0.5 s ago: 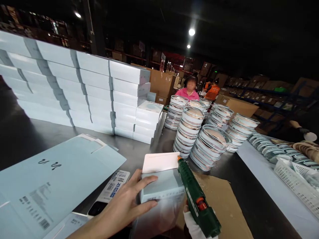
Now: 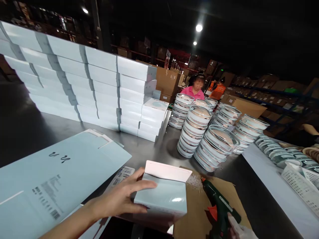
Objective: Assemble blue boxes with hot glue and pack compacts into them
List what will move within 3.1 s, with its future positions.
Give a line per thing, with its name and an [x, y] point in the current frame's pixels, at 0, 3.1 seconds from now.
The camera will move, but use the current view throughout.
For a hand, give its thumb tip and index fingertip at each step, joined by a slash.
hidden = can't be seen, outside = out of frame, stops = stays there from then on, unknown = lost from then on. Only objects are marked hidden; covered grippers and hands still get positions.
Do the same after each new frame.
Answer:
green hot glue gun: [219, 203] [244, 225]
light blue box: [162, 196] [157, 101]
light blue box: [60, 176] [140, 191]
left hand: [145, 212]/[156, 185] [135, 231]/[152, 174]
right hand: [230, 207]/[224, 209] [180, 217]/[173, 205]

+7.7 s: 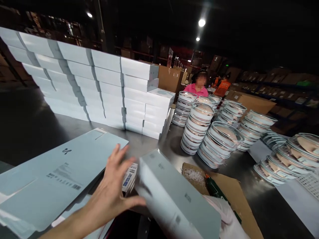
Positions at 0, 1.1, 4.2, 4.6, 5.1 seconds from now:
light blue box: [177, 199] [153, 191] [168, 186] stops
left hand: [150, 192]/[141, 159] [134, 179]/[151, 173] [152, 200]/[162, 180] [152, 199]/[160, 179] [151, 193]/[159, 189]

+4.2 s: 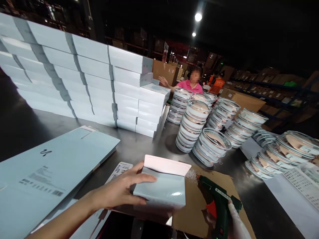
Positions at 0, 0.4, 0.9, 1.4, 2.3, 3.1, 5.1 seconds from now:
light blue box: [162, 189] [161, 188] [160, 189] [181, 162] [156, 82] stops
light blue box: [47, 171] [47, 171] [47, 171] [47, 171] [98, 173] [166, 171] [155, 225]
left hand: [145, 204]/[156, 182] [145, 203]/[154, 181] [144, 197]/[152, 192] [138, 165]/[137, 147] [81, 148]/[66, 145] [166, 174]/[171, 146] outside/[154, 212]

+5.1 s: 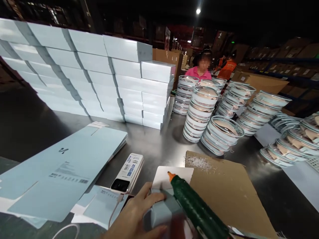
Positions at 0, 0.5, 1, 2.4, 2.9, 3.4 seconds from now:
green hot glue gun: hidden hidden [230, 196] [239, 199] stops
light blue box: [167, 209] [168, 205] [168, 212] [181, 197] [157, 176] [156, 181]
left hand: [157, 225]/[165, 197] [149, 219]/[153, 192] [143, 225]/[153, 198] [158, 199]/[165, 166] [145, 175]/[149, 162] [141, 159]/[150, 158]

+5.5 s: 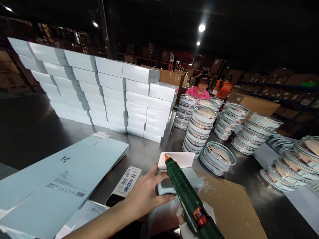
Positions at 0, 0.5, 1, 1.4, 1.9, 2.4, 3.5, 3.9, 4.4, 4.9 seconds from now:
green hot glue gun: hidden [211, 199] [227, 209] [232, 211] stops
light blue box: [172, 189] [172, 192] [171, 196] [171, 194] [170, 193] [219, 137] hidden hidden hidden hidden
light blue box: [62, 176] [62, 176] [62, 176] [62, 176] [62, 176] [62, 176] [106, 183] [145, 191] [172, 184] [171, 195]
left hand: [171, 195]/[175, 179] [167, 197]/[169, 176] [155, 210]/[165, 187] [157, 207]/[162, 181] [156, 197]/[160, 189] [139, 166]/[141, 150] [83, 162]/[80, 155] [141, 209]/[144, 163] [160, 179]/[157, 153] [163, 176]/[164, 165]

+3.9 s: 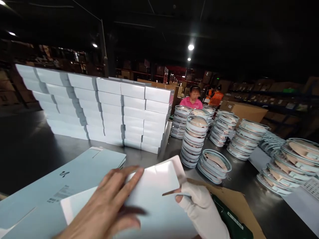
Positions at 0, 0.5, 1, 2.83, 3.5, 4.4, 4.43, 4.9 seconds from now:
green hot glue gun: [231, 220] [231, 220] [231, 220] [224, 223] [207, 201] stops
light blue box: [142, 202] [167, 194] [167, 204] outside outside [177, 238] outside [151, 206]
left hand: [138, 221]/[140, 174] [156, 189]/[153, 164] [159, 186]/[160, 175] outside/[145, 229] outside/[137, 222] outside/[155, 195] outside/[161, 201] [135, 205]/[138, 190]
right hand: [174, 197]/[168, 204] [189, 184]/[200, 161] [192, 185]/[208, 168] outside outside/[182, 213] [201, 234]/[195, 236] [204, 236]/outside [220, 159]/[222, 159]

